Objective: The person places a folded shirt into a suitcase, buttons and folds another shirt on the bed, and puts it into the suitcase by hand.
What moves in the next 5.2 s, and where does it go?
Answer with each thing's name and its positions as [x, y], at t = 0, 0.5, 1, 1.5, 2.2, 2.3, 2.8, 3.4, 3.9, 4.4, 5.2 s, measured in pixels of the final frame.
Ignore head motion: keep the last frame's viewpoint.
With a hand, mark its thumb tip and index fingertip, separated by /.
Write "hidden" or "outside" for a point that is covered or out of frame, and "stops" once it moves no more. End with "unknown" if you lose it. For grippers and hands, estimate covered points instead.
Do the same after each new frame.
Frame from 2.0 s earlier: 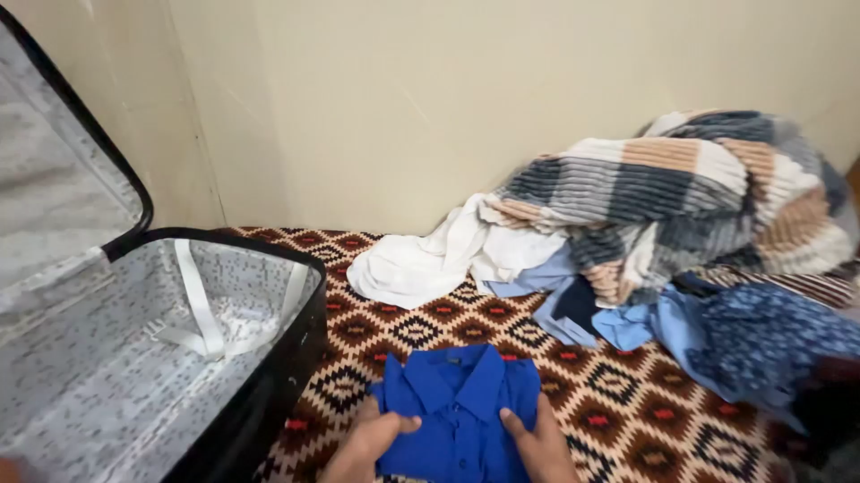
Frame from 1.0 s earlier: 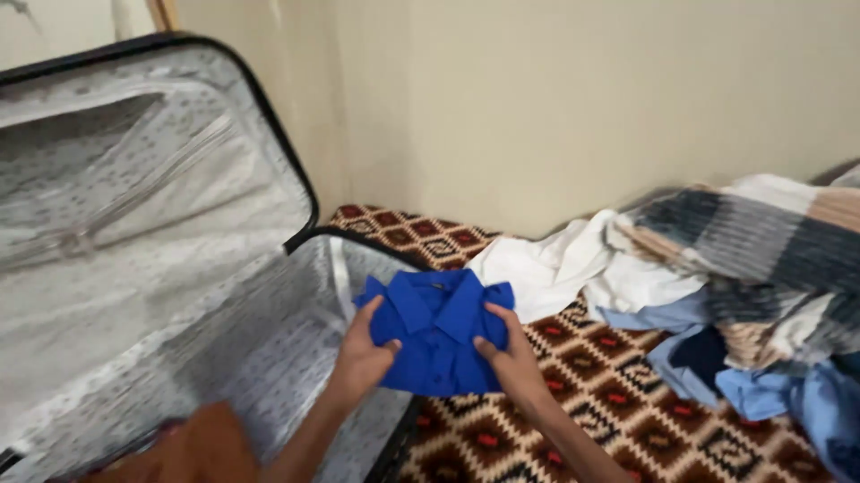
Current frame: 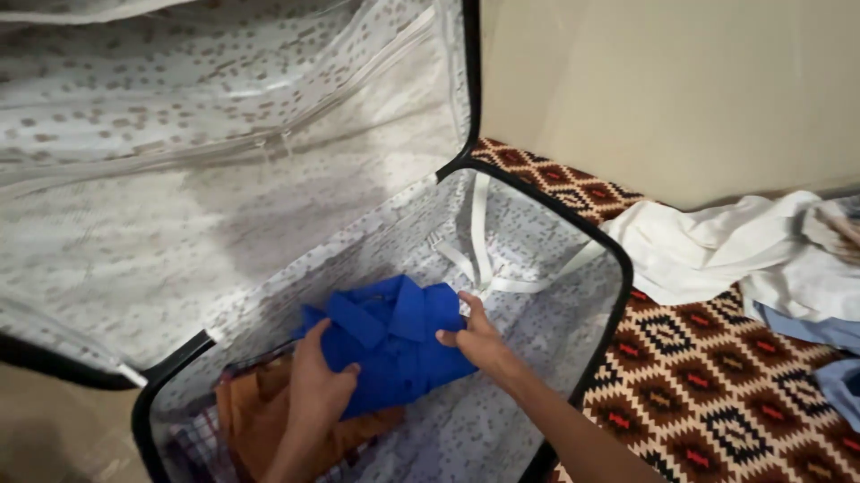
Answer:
folded royal blue shirt: [386, 345] [324, 393] [319, 397] [314, 407] [450, 358] [454, 357] [427, 387] [458, 279] [458, 257] [459, 253] [497, 310]
stack of folded brown and plaid shirts: [262, 416] [297, 467] [295, 471] outside [438, 429] [440, 428] [356, 402] [380, 294] [399, 281] [390, 282] [440, 356]
left hand: [355, 367]/[322, 322] [287, 406]/[199, 398] [275, 417]/[217, 400] [259, 443]/[218, 416] [396, 363]/[366, 344] [407, 365]/[379, 353] [397, 406]/[329, 407] [444, 298]/[400, 285] [470, 316]/[475, 274] [455, 329]/[459, 275] [759, 429]/[757, 409]
right hand: [440, 333]/[459, 295] [367, 397]/[374, 385] [365, 405]/[362, 393] [349, 402]/[349, 387] [491, 352]/[498, 343] [495, 355]/[508, 344] [454, 372]/[464, 340] [497, 282]/[498, 265] [490, 297]/[482, 254] [498, 311]/[491, 275] outside/[832, 481]

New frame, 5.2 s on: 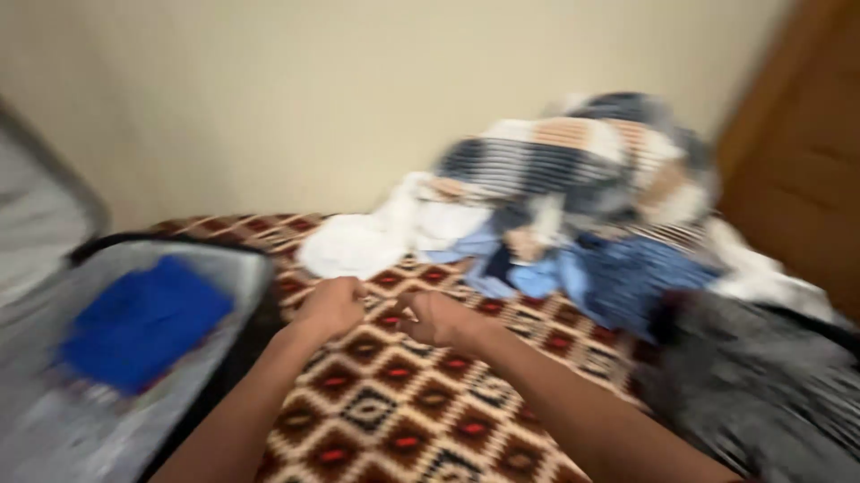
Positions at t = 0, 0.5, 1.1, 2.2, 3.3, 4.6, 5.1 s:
black and white striped shirt: [759, 389] [759, 389] [759, 389] [808, 387] outside [533, 420] [495, 388]
left hand: [354, 305]/[359, 296] [654, 391]/[649, 370] [817, 449]/[802, 432] [760, 356]/[790, 306] [699, 412]/[666, 393] [414, 300]/[409, 293] [441, 368]/[426, 375]
right hand: [397, 326]/[392, 308] [764, 460]/[757, 450] outside [794, 349]/[787, 347] outside/[690, 462] [649, 370]/[626, 363] [562, 398]/[585, 392]

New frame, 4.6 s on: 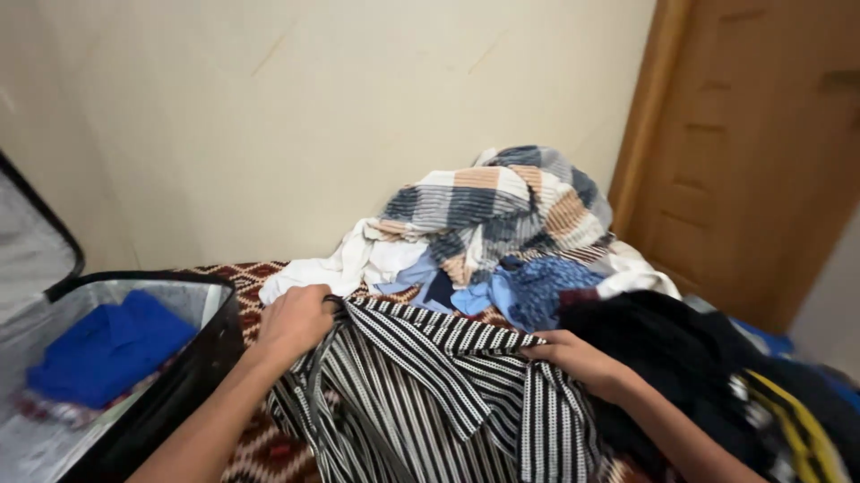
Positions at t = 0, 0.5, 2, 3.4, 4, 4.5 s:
black and white striped shirt: [430, 402] [431, 412] outside [433, 459] [438, 473] outside
left hand: [327, 308]/[325, 305] [378, 394]/[365, 403] outside [364, 403]/[352, 399] [348, 428]/[355, 417] [344, 434]/[347, 425]
right hand: [528, 352]/[514, 352] [494, 412]/[516, 406] outside [524, 406]/[524, 381] [512, 432]/[508, 434] [521, 427]/[521, 420]

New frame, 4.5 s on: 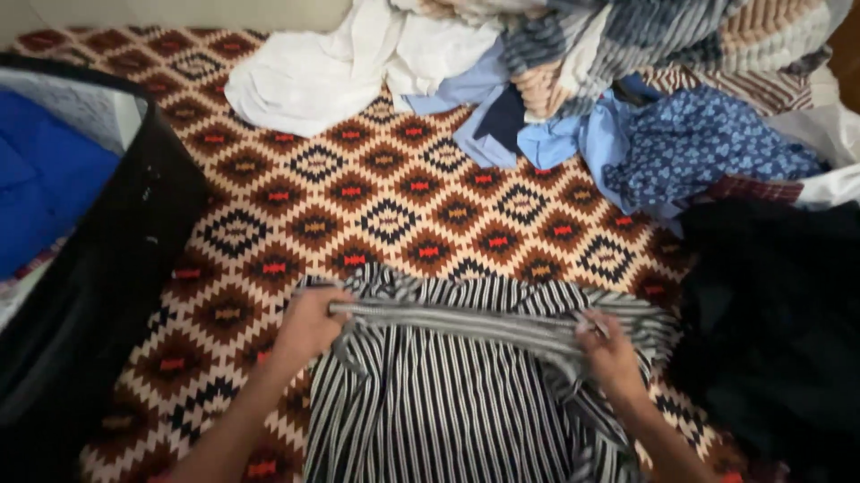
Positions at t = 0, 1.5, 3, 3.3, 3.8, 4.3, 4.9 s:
black and white striped shirt: [464, 389] [445, 403] [477, 452] [477, 425] [467, 359] [461, 428] [464, 467]
left hand: [350, 315]/[354, 300] [354, 436]/[344, 432] outside outside/[416, 451] [377, 402]/[405, 392] [342, 467]/[359, 466] [458, 409]/[466, 397]
right hand: [582, 331]/[581, 318] [508, 473]/[521, 466] outside outside [549, 412]/[534, 387] outside/[540, 450] outside/[489, 471]

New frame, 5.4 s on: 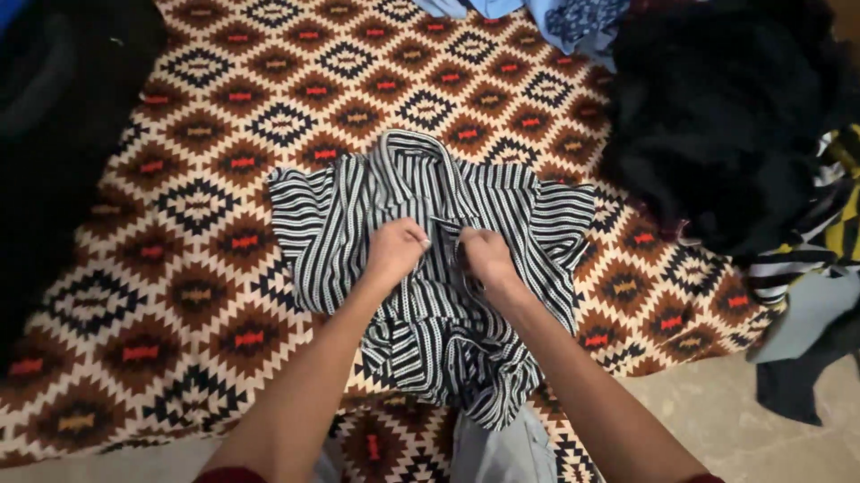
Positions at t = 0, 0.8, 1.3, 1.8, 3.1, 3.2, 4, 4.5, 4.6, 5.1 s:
black and white striped shirt: [437, 268] [420, 265] [419, 269] [422, 243] [438, 214] [435, 218] [438, 206] [440, 224] [437, 221] [427, 227]
left hand: [425, 241]/[425, 240] [417, 247]/[419, 243] [424, 250]/[420, 247] [365, 223]/[368, 216] [376, 274]/[349, 262] [356, 266]/[329, 258] [393, 350]/[381, 330] [390, 295]/[396, 293] [397, 315]/[400, 316] [401, 294]/[401, 300]
right hand: [460, 236]/[454, 247] [433, 247]/[427, 248] [421, 254]/[424, 254] [474, 231]/[471, 234] [514, 303]/[524, 301] [534, 300]/[536, 301] [455, 326]/[470, 315] [457, 349]/[468, 339] [463, 345]/[469, 328] [446, 360]/[442, 358]

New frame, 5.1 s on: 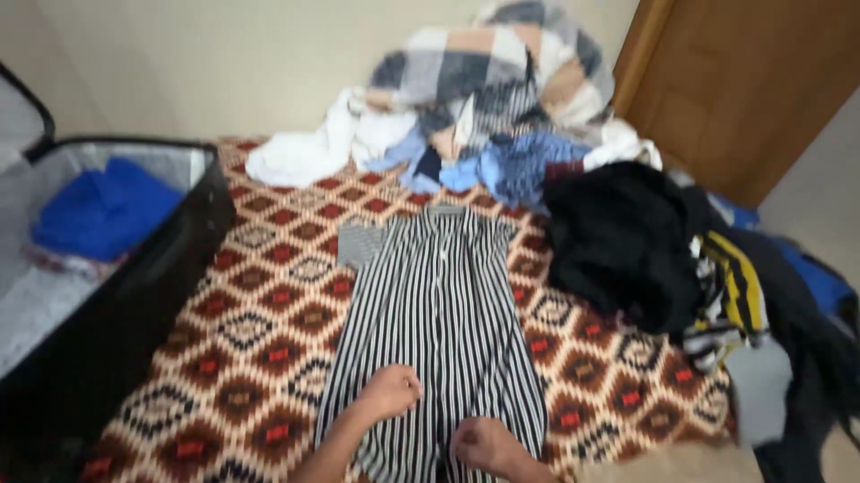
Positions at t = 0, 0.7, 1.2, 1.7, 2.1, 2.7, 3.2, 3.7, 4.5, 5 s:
black and white striped shirt: [434, 335] [440, 311] [454, 317] [456, 325] [459, 335] [454, 314] [455, 308] [453, 309] [447, 314] [443, 314]
left hand: [418, 391]/[418, 396] [442, 297]/[444, 294] [451, 297]/[450, 295] [453, 298]/[452, 290] [452, 299]/[449, 292] [450, 293]/[455, 292] [449, 288]/[454, 286] [446, 287]/[450, 289] [445, 292]/[443, 295] [440, 315]/[438, 314]
right hand: [459, 448]/[456, 448] [448, 309]/[460, 309] [452, 301]/[463, 295] [454, 294]/[464, 294] [451, 306]/[461, 298] [459, 290]/[458, 289] [454, 293]/[458, 292] [452, 290]/[456, 291] [459, 297]/[461, 299] [445, 320]/[458, 313]

